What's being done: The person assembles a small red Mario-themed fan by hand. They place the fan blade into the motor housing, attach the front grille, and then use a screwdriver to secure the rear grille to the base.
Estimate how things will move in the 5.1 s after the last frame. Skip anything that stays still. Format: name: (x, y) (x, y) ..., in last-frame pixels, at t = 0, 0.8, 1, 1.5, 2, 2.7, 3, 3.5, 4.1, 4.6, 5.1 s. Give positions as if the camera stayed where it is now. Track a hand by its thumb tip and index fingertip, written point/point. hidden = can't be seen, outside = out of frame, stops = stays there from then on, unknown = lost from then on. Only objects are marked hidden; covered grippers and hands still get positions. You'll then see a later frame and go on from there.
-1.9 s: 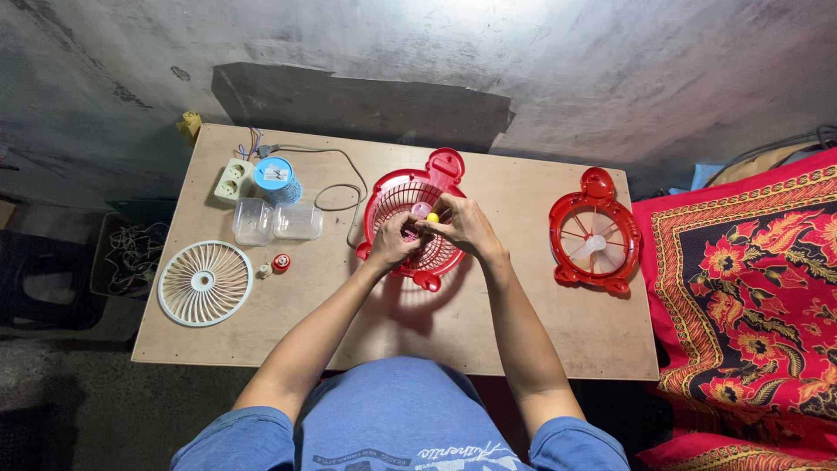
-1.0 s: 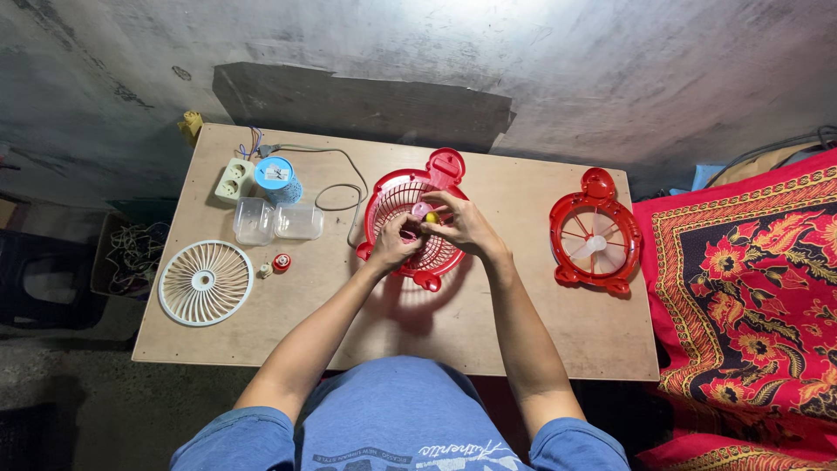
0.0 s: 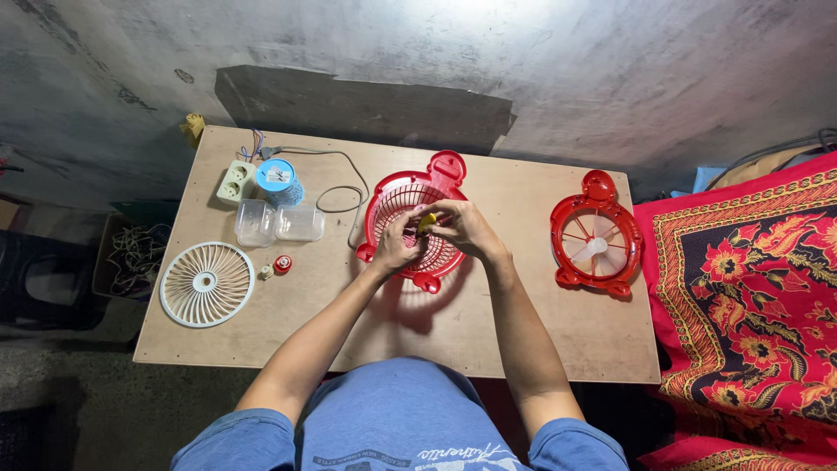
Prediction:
left hand: (430, 239)/(423, 210) (428, 240)/(419, 213) (425, 238)/(416, 221) (428, 239)/(421, 215) (428, 239)/(419, 226) (429, 239)/(420, 225) (430, 240)/(423, 216) (427, 242)/(423, 226) (430, 241)/(421, 228) (434, 242)/(423, 215) (426, 240)/(424, 228)
right hand: (426, 231)/(419, 213) (424, 224)/(430, 214) (423, 222)/(439, 215) (426, 229)/(419, 212) (425, 228)/(427, 201) (423, 232)/(427, 207) (426, 230)/(421, 214) (425, 233)/(422, 204) (422, 223)/(426, 208) (425, 228)/(427, 216) (426, 236)/(417, 208)

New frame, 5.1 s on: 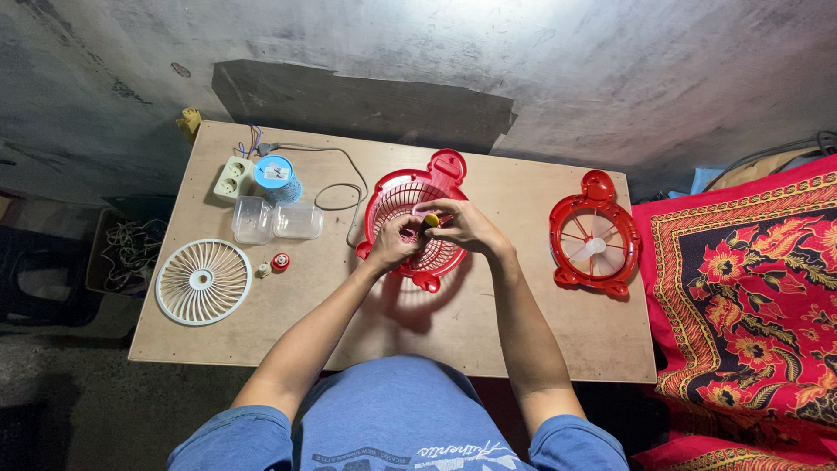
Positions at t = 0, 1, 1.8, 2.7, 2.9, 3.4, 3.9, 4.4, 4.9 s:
right hand: (426, 236)/(417, 209) (426, 226)/(424, 213) (427, 227)/(429, 215) (421, 226)/(433, 215) (416, 227)/(429, 212) (422, 227)/(426, 213) (424, 232)/(415, 209) (418, 226)/(434, 215) (421, 228)/(419, 213)

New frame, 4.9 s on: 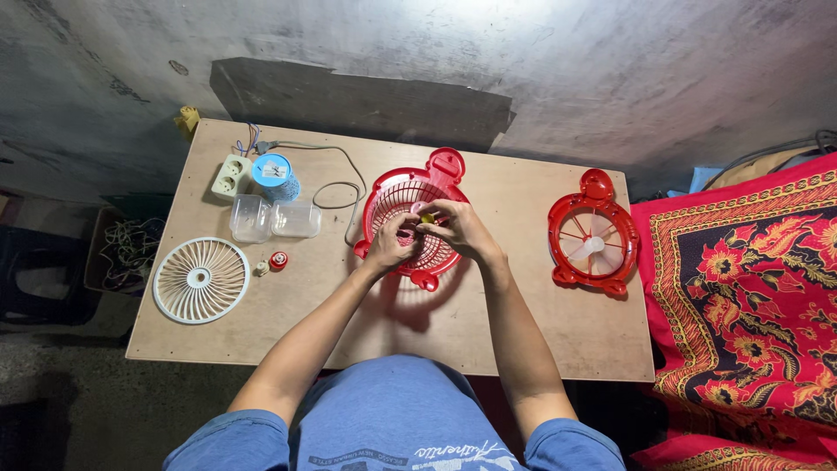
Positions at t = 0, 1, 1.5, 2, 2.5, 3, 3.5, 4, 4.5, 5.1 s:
yellow and black screwdriver: (424, 222) (428, 223) (424, 226) (427, 225) (427, 225) (425, 227) (427, 224) (425, 226) (448, 210) (505, 234)
left hand: (424, 240)/(419, 219) (432, 244)/(419, 220) (422, 244)/(422, 228) (431, 243)/(419, 224) (426, 243)/(425, 220) (424, 242)/(425, 230) (426, 242)/(420, 222) (423, 243)/(425, 226) (421, 228)/(427, 218) (483, 226)/(492, 216)
right hand: (422, 228)/(419, 213) (423, 224)/(436, 214) (431, 234)/(417, 211) (424, 226)/(430, 211) (426, 230)/(421, 214) (424, 236)/(420, 206) (421, 228)/(426, 201) (427, 233)/(420, 215) (460, 209)/(461, 191) (507, 242)/(504, 226)

